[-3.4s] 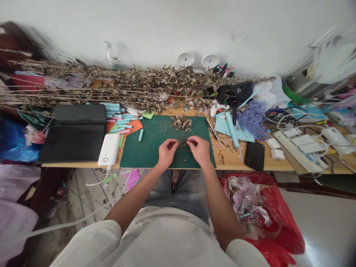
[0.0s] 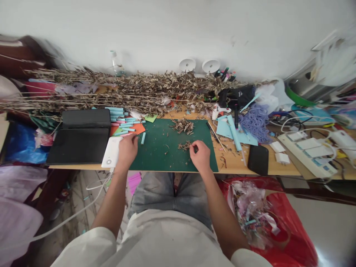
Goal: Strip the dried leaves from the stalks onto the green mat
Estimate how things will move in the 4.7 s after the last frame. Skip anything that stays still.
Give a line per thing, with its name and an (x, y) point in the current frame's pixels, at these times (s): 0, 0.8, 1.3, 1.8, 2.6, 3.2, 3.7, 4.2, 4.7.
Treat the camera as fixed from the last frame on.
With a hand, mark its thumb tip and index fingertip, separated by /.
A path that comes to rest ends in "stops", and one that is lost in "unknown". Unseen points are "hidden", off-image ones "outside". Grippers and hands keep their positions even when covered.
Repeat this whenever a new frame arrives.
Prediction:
light blue paper tube: (144, 138) (164, 142) (178, 149) (178, 152) (182, 153) (178, 152) (177, 134) (177, 135) (171, 137)
left hand: (138, 138)/(138, 135) (163, 143)/(165, 140) (173, 151)/(170, 143) (172, 151)/(170, 149) (174, 154)/(174, 153) (171, 151)/(171, 148) (171, 142)/(173, 140) (174, 134)/(179, 134) (172, 140)/(174, 136)
right hand: (192, 146)/(191, 148) (182, 149)/(180, 145) (180, 153)/(179, 148) (180, 155)/(181, 151) (184, 152)/(182, 151) (178, 151)/(176, 149) (181, 138)/(179, 137) (190, 142)/(185, 140) (181, 146)/(179, 148)

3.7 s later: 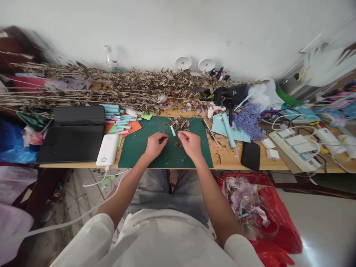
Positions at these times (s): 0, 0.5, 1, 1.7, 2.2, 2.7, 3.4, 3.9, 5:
light blue paper tube: (173, 131) (173, 133) (167, 135) (174, 139) stops
left hand: (167, 139)/(169, 138) (170, 132)/(175, 132) (168, 138)/(170, 134) (177, 143)/(178, 140) stops
right hand: (177, 135)/(175, 134) (186, 140)/(181, 137) (177, 143)/(175, 145) (179, 139)/(175, 139) (177, 139)/(174, 138) (178, 138)/(176, 135) (176, 139)/(174, 140) (175, 139)/(173, 140) (242, 157)/(255, 150)

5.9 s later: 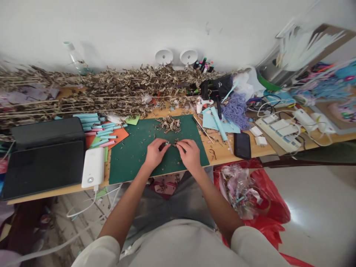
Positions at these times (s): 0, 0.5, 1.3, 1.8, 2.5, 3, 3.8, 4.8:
right hand: (180, 146)/(176, 144) (181, 140)/(178, 140) (171, 146)/(167, 145) (170, 145)/(166, 144) (170, 146)/(167, 146) (170, 143)/(168, 144) (170, 145)/(169, 144) (175, 144)/(172, 139)

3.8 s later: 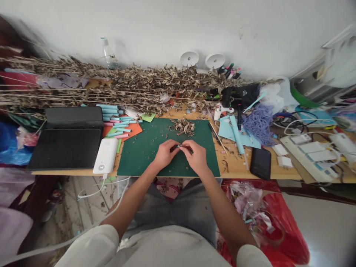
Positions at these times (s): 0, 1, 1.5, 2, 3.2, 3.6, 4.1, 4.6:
thin wooden stick: (218, 138) (218, 138) (217, 136) (216, 140) (193, 140) (198, 138) (191, 138) (188, 134)
right hand: (182, 146)/(181, 146) (187, 146)/(184, 141) (225, 145)/(224, 139) (198, 142)/(196, 141) (184, 144)/(182, 144) (188, 142)/(185, 143) (185, 143)/(181, 144) (183, 140)/(180, 142)

